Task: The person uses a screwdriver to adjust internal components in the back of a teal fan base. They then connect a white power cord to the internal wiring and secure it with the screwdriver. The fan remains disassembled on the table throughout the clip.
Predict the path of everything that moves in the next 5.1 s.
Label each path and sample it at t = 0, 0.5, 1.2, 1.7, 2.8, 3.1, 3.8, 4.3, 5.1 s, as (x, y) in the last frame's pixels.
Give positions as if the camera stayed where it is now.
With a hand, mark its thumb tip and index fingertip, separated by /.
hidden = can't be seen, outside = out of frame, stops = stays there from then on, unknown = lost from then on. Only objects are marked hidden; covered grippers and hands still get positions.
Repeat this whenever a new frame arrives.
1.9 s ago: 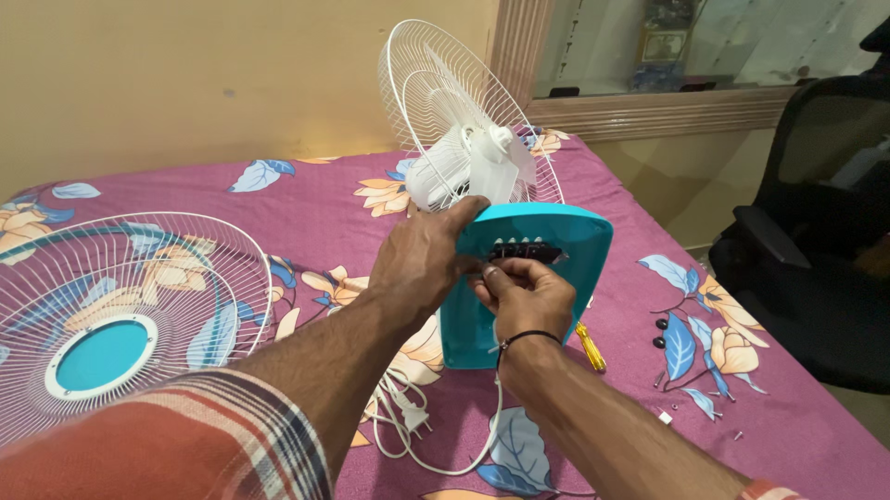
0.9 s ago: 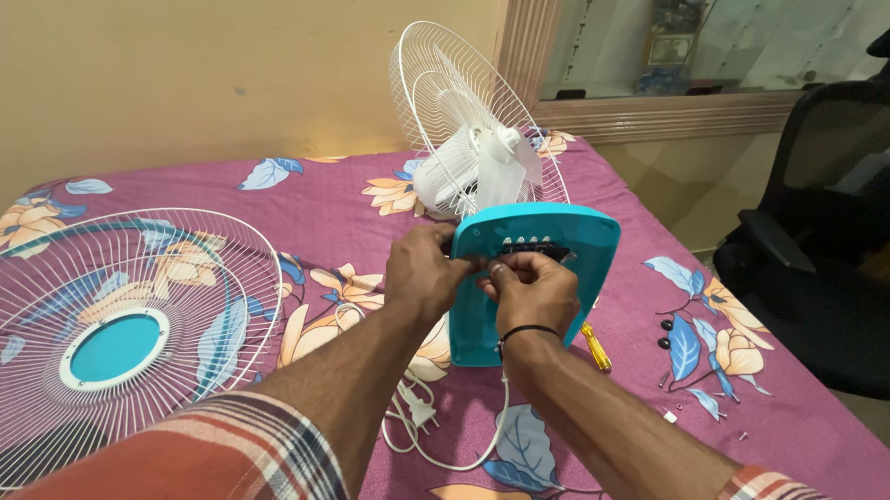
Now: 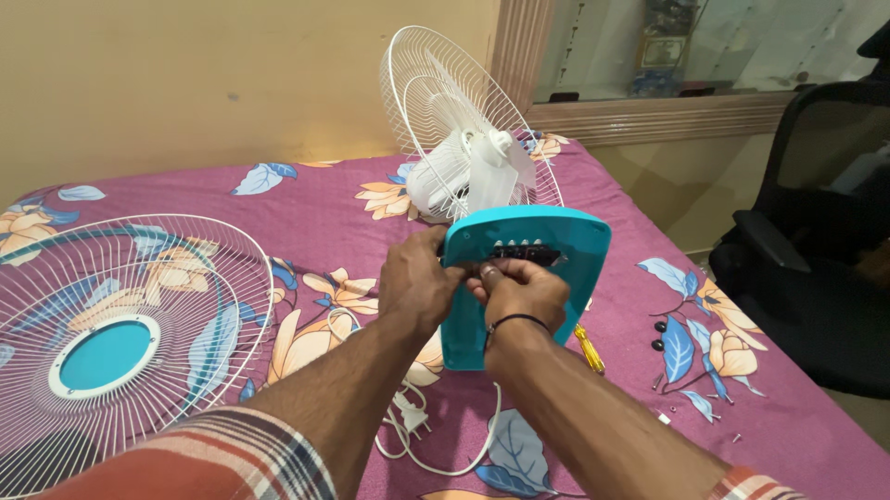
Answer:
left hand: (468, 268)/(459, 245) (474, 263)/(466, 248) (463, 265)/(459, 248) (462, 269)/(461, 242) (452, 272)/(443, 232) (471, 300)/(456, 289) (483, 278)/(476, 275) stops
right hand: (486, 268)/(484, 266) (482, 270)/(488, 267) (491, 265)/(486, 268) (491, 264)/(488, 270) (490, 270)/(492, 269) (503, 278)/(505, 272) (505, 269)/(510, 261) (498, 273)/(502, 262) (496, 271)/(499, 260)

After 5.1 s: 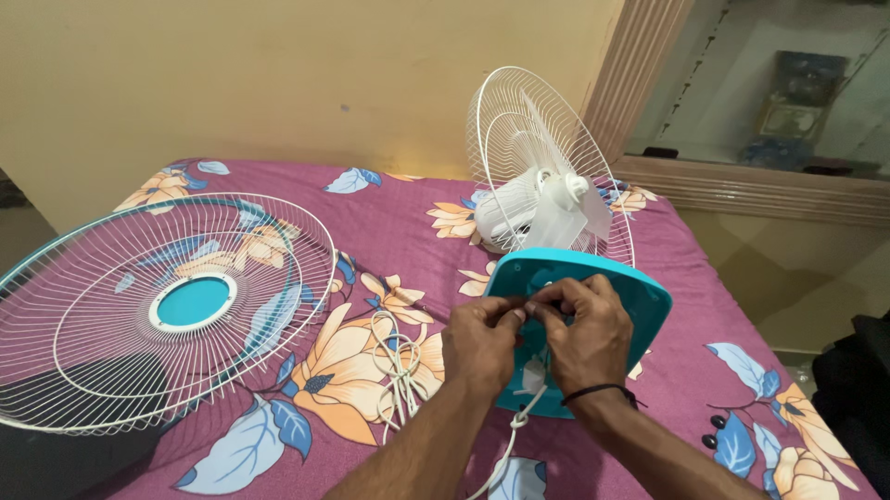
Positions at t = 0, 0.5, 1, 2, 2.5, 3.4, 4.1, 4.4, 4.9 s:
left hand: (519, 312)/(522, 305) (523, 309)/(524, 304) (499, 304)/(493, 303) (493, 299)/(520, 245) (518, 299)/(522, 258) (513, 296)/(520, 252) (510, 300)/(517, 255) stops
right hand: (535, 308)/(541, 298) (537, 305)/(555, 292) (529, 308)/(550, 296) (533, 304)/(530, 321) (537, 305)/(533, 315) (529, 298)/(529, 310) (537, 312)/(529, 317) (531, 310)/(528, 313) (537, 315)/(532, 319)

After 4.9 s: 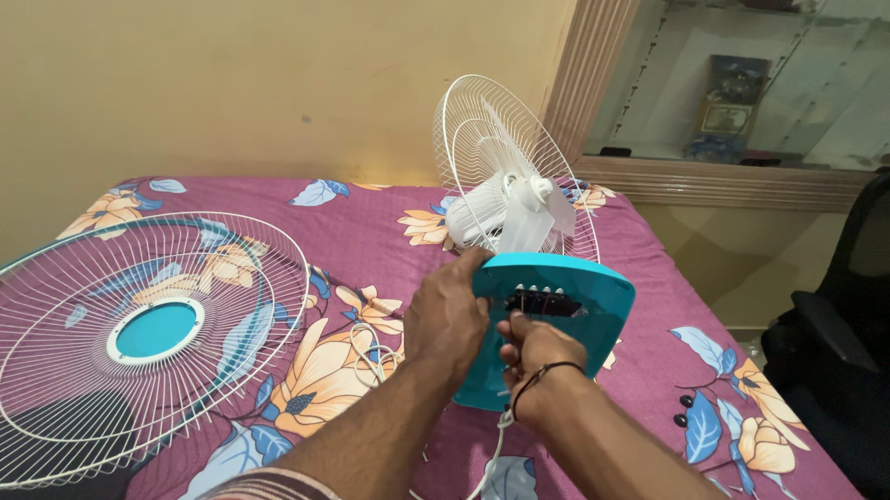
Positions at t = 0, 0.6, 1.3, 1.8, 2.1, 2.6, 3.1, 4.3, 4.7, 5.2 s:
left hand: (483, 301)/(487, 257) (474, 305)/(487, 258) (482, 311)/(497, 261) (483, 313)/(493, 261) (475, 310)/(492, 254) (481, 314)/(485, 256) (451, 310)/(466, 275) (269, 446)/(276, 421) (359, 463)/(373, 442) outside/(519, 489)
right hand: (514, 315)/(509, 319) (506, 300)/(501, 306) (503, 311)/(509, 314) (511, 301)/(507, 309) (506, 315)/(509, 324) (504, 300)/(504, 307) (501, 321)/(502, 328) (516, 416)/(511, 420) outside outside

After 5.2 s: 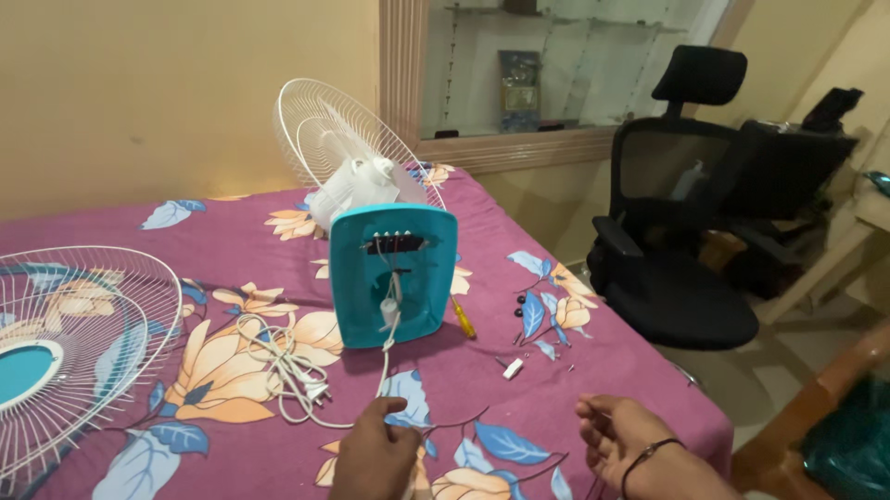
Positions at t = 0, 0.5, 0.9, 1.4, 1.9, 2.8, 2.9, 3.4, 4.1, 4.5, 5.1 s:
table fan with teal base: (381, 219) (381, 219) (381, 219) (381, 219) (381, 219) (381, 219) (381, 219) (401, 233) (384, 234) stops
yellow screwdriver: (460, 315) (460, 315) (460, 315) (460, 315) (460, 315) (484, 316) (509, 300) (522, 283) (462, 281) (444, 273) (445, 276)
left hand: (410, 427)/(397, 400) (452, 408)/(395, 387) (423, 421)/(382, 413) (364, 427)/(362, 417) (309, 452)/(317, 440) (351, 333)/(318, 322) (371, 261)/(333, 241) (432, 280)/(436, 204) (418, 261)/(407, 220) (419, 263)/(394, 226) (416, 264)/(393, 224)
right hand: (588, 400)/(588, 410) (572, 387)/(573, 397) (558, 360)/(561, 365) (522, 349)/(521, 354) (462, 339)/(465, 345) (496, 324)/(491, 330) (510, 326)/(505, 326) (523, 324)/(513, 314) (467, 304)/(454, 290) (453, 294)/(440, 279) (455, 297)/(442, 279)

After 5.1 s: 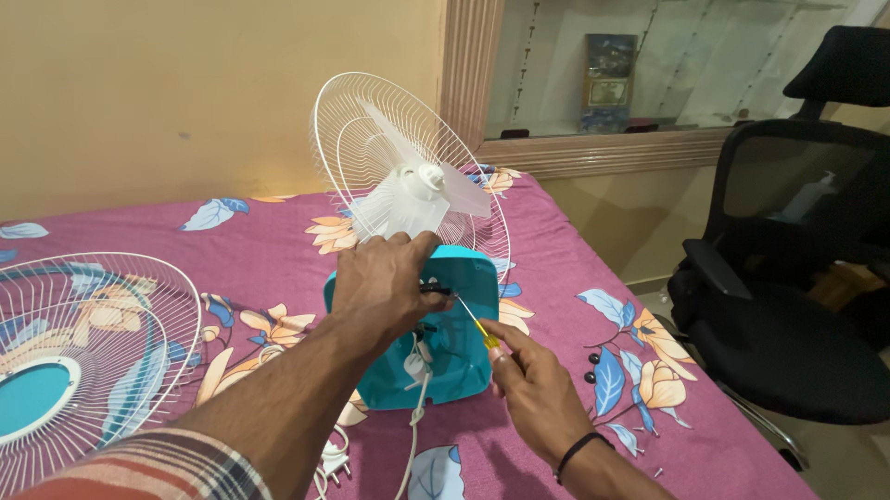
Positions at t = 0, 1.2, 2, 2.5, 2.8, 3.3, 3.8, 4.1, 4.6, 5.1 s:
right hand: (496, 355)/(483, 325) (492, 349)/(484, 333) (481, 338)/(458, 331) (484, 345)/(477, 335) (485, 346)/(483, 333) (485, 342)/(483, 329) (485, 348)/(459, 329) (489, 342)/(467, 340) (479, 349)/(479, 319) (483, 352)/(484, 325)

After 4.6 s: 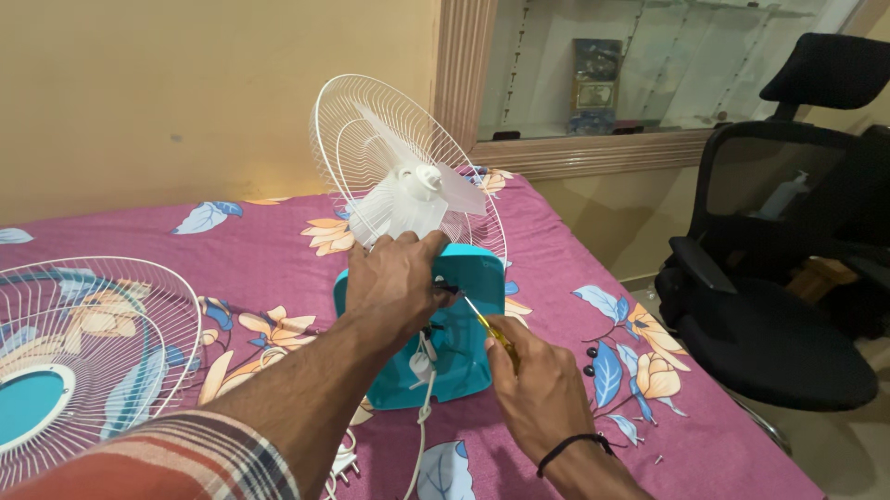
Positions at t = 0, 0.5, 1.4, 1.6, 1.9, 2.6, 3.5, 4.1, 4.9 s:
yellow screwdriver: (492, 331) (495, 331) (484, 316) (486, 317) (486, 322) (506, 317) (499, 320) (492, 326) (492, 322)
right hand: (492, 340)/(489, 312) (495, 344)/(493, 318) (494, 351)/(489, 310) (495, 347)/(489, 308) (495, 331)/(494, 318) (513, 327)/(508, 313) (504, 336)/(501, 309) (496, 337)/(490, 310) (494, 335)/(494, 312)

